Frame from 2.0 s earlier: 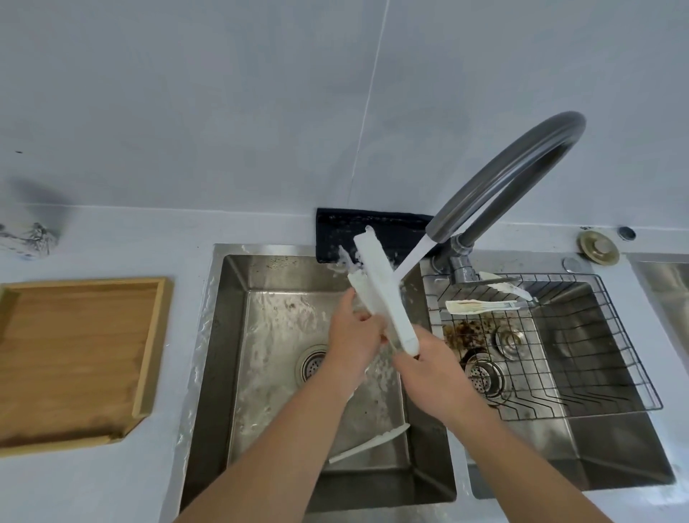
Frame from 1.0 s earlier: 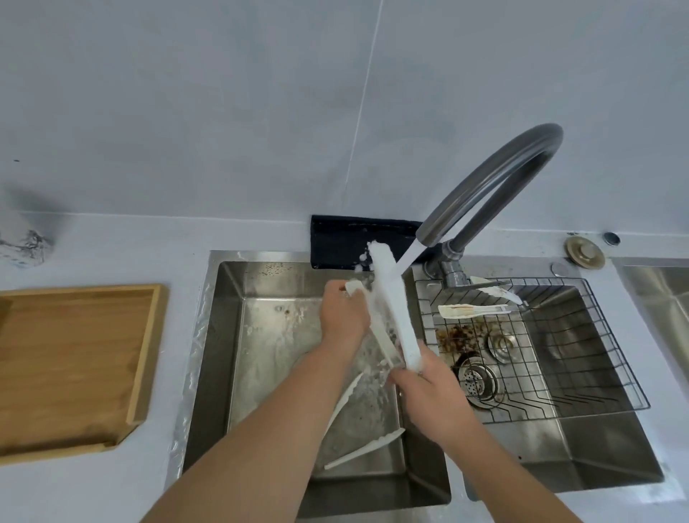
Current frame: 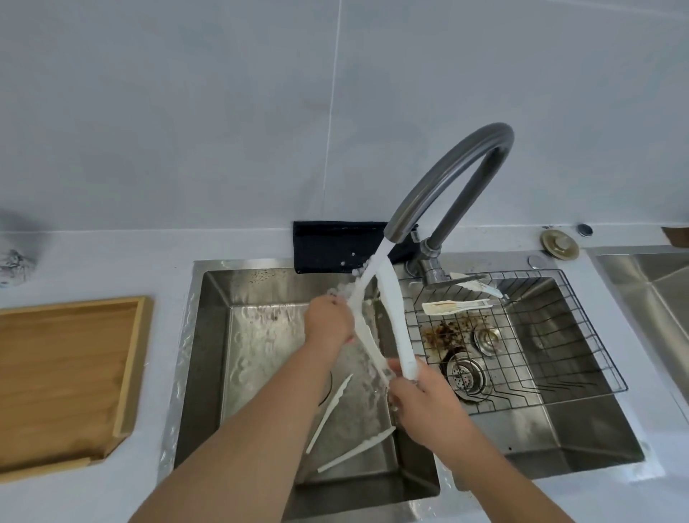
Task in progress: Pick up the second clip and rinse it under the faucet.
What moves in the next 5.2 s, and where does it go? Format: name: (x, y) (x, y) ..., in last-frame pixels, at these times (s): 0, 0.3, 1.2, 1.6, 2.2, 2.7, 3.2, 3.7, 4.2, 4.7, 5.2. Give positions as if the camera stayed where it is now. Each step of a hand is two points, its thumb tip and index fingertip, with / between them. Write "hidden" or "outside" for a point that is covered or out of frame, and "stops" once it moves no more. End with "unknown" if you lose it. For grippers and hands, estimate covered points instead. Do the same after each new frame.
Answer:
white kitchen tongs: (384, 327) (397, 329) (371, 336) (368, 354) (357, 401) (347, 420) (345, 433) (349, 434) (347, 439) (346, 438) (339, 441)
left hand: (337, 302)/(349, 305) (344, 291)/(358, 288) (368, 316)/(340, 274) (323, 310)/(325, 298) (353, 412)/(328, 378) (332, 434)/(329, 390) (330, 435)/(335, 400) (335, 433)/(349, 406) (328, 431)/(346, 412) (325, 440)/(336, 429) (312, 431)/(313, 426)
right hand: (389, 376)/(378, 379) (419, 343)/(395, 360) (384, 359)/(367, 376) (390, 391)/(371, 397) (367, 428)/(355, 422) (363, 423)/(360, 425) (365, 432)/(365, 437) (374, 448)/(372, 453) (382, 423)/(369, 436) (383, 420)/(377, 440) (391, 418)/(372, 429)

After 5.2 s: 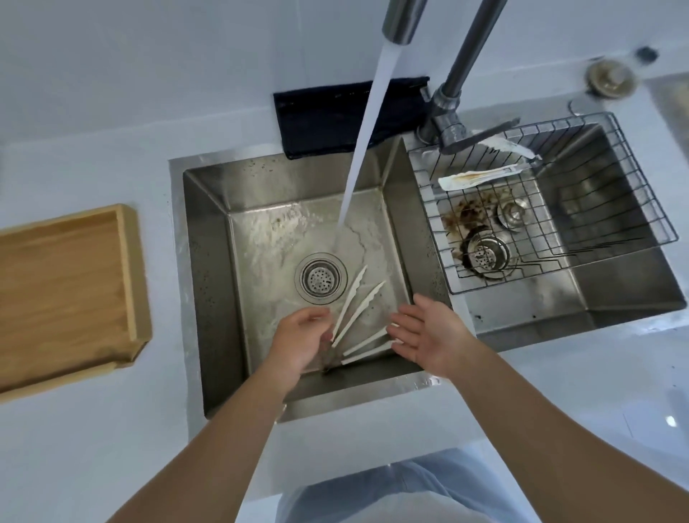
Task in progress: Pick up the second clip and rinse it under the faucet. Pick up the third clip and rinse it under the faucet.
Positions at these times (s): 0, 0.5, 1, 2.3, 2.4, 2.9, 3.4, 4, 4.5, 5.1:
white kitchen tongs: (491, 164) (491, 164) (491, 164) (500, 160) (494, 162) (495, 164) (528, 180) (516, 201) (442, 220) (395, 237)
left hand: (331, 319)/(332, 315) (320, 297)/(327, 295) (437, 252)/(442, 250) (498, 139)/(491, 145) (491, 143)/(488, 146) (497, 146)/(491, 150) (526, 182)/(529, 181) (472, 202)/(480, 204) (427, 250)/(425, 250) (415, 237)/(407, 231)
right hand: (411, 296)/(393, 310) (485, 266)/(451, 276) (585, 205)/(551, 217) (556, 153)/(557, 156) (552, 151)/(544, 157) (557, 149)/(546, 156) (587, 153)/(578, 161) (588, 193)/(604, 189) (502, 230)/(540, 236) (437, 261)/(424, 258)

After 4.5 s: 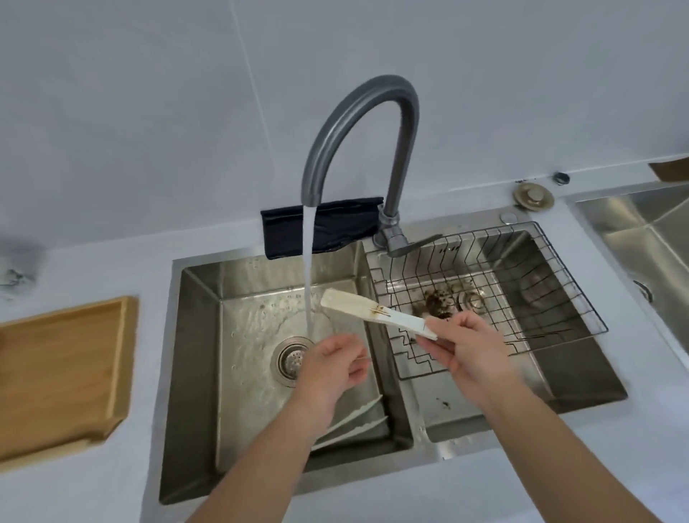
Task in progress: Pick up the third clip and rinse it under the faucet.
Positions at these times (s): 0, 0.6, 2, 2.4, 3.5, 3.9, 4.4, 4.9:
white kitchen tongs: (380, 315) (340, 329) (327, 307) (328, 295) (331, 283) (343, 287) (337, 299) (332, 302)
left hand: (363, 340)/(364, 340) (350, 330)/(345, 325) (293, 264)/(302, 265) (322, 304)/(316, 276) (311, 288)/(305, 283) (296, 261)/(307, 264) (291, 251)/(296, 254) (320, 268)/(304, 243)
right hand: (422, 325)/(449, 331) (365, 351)/(359, 348) (335, 317)/(326, 334) (339, 303)/(331, 326) (329, 327)/(334, 345) (340, 311)/(339, 331) (348, 310)/(337, 319) (351, 341)/(331, 342)

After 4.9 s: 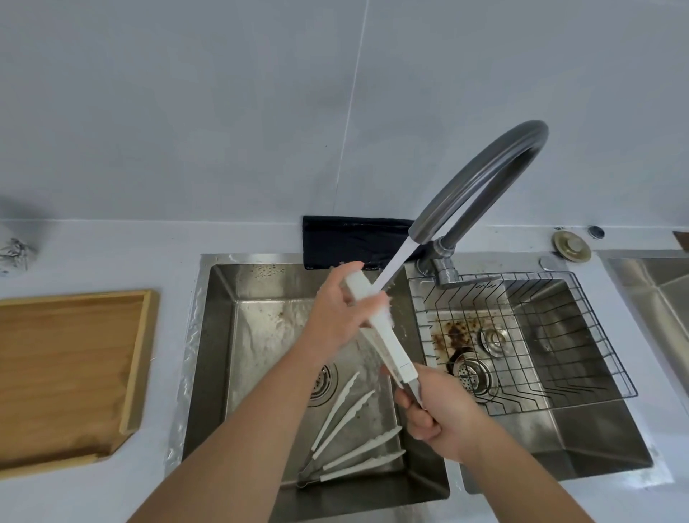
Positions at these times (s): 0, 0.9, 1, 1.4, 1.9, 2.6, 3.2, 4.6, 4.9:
white kitchen tongs: (382, 331) (378, 310) (369, 306) (368, 319) (379, 320) (398, 324) (379, 325) (366, 410) (364, 419)
left hand: (383, 296)/(363, 264) (353, 312)/(344, 297) (363, 335)/(364, 308) (349, 315)/(354, 310) (348, 314)/(346, 310) (379, 302)/(358, 266) (397, 309)/(360, 260) (360, 399)/(359, 405) (349, 410)/(353, 410)
right hand: (405, 380)/(381, 376) (382, 358)/(371, 346) (374, 355)/(364, 347) (376, 379)/(364, 380) (384, 377)/(370, 379) (417, 343)/(401, 348) (386, 335)/(374, 348) (356, 434)/(369, 425) (380, 417)/(390, 397)

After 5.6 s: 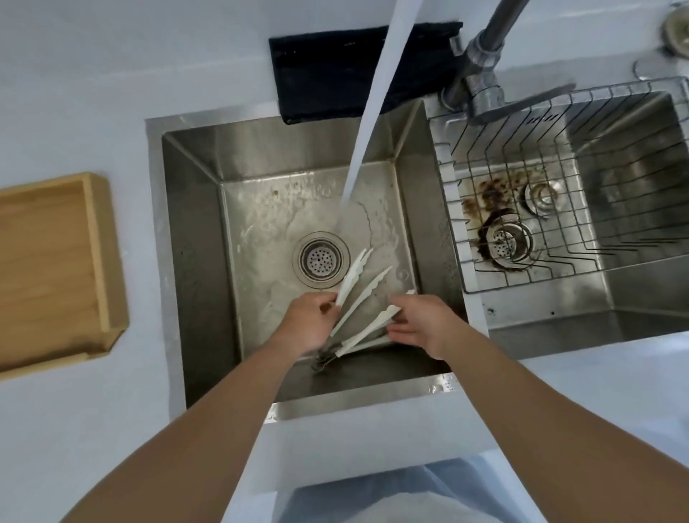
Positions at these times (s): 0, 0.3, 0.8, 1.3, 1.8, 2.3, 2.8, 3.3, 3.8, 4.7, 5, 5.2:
white kitchen tongs: (361, 313) (361, 313) (361, 313) (362, 302) (365, 295) (356, 292) (351, 287) (326, 258) (303, 222) (348, 130) (389, 136) (404, 159)
white kitchen tongs: (360, 306) (359, 303) (356, 304) (358, 301) (363, 293) (360, 298) (357, 291) (342, 263) (326, 228) (370, 152) (407, 158) (419, 176)
white kitchen tongs: (357, 317) (357, 317) (357, 317) (363, 303) (365, 296) (359, 292) (352, 282) (325, 251) (302, 214) (346, 122) (390, 129) (404, 151)
left hand: (338, 304)/(344, 299) (338, 300)/(345, 297) (340, 302)/(346, 296) (340, 308)/(342, 288) (350, 308)/(343, 290) (345, 305)/(339, 277) (345, 297)/(337, 269) (329, 282)/(320, 250) (310, 253)/(303, 226) (345, 161)/(343, 133) (356, 136)/(379, 139) (372, 152)/(389, 149)
right hand: (383, 298)/(387, 306) (391, 301)/(389, 307) (389, 303)/(396, 311) (401, 314)/(394, 309) (379, 315)/(379, 304) (371, 296)/(391, 287) (350, 295)/(367, 270) (341, 264)/(346, 245) (326, 207)/(327, 194) (380, 121)/(377, 113) (419, 124)/(419, 116) (432, 144)/(426, 149)

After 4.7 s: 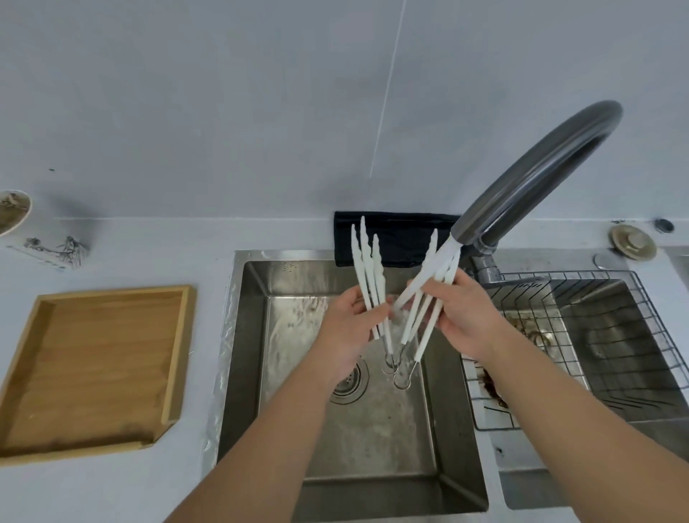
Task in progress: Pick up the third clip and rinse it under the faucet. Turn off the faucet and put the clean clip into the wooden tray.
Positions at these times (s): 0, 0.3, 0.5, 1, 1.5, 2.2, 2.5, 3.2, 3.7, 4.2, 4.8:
white kitchen tongs: (399, 298) (426, 305) (435, 320) (419, 373) (397, 402) (397, 416) (393, 414) (393, 413) (350, 395) (274, 384) (164, 388)
white kitchen tongs: (407, 304) (434, 313) (442, 327) (427, 380) (409, 413) (405, 423) (402, 420) (403, 419) (363, 400) (289, 392) (178, 394)
white kitchen tongs: (398, 291) (426, 300) (435, 314) (419, 365) (398, 396) (394, 409) (390, 406) (390, 407) (349, 387) (275, 375) (169, 378)
left hand: (388, 308)/(389, 289) (399, 294)/(415, 298) (410, 307)/(421, 305) (407, 370)/(408, 360) (387, 406)/(391, 398) (386, 424)/(387, 419) (383, 422)/(384, 418) (382, 421)/(388, 418) (339, 404)/(346, 402) (262, 390)/(266, 381) (145, 387)/(153, 376)
right hand: (416, 285)/(413, 278) (443, 291)/(443, 284) (452, 306)/(447, 305) (435, 351)/(430, 349) (444, 361)/(423, 371) (576, 281)/(527, 289) (585, 257)/(531, 273) (574, 259)/(526, 272) (435, 342)/(424, 345) (282, 396)/(298, 360) (177, 401)/(198, 367)

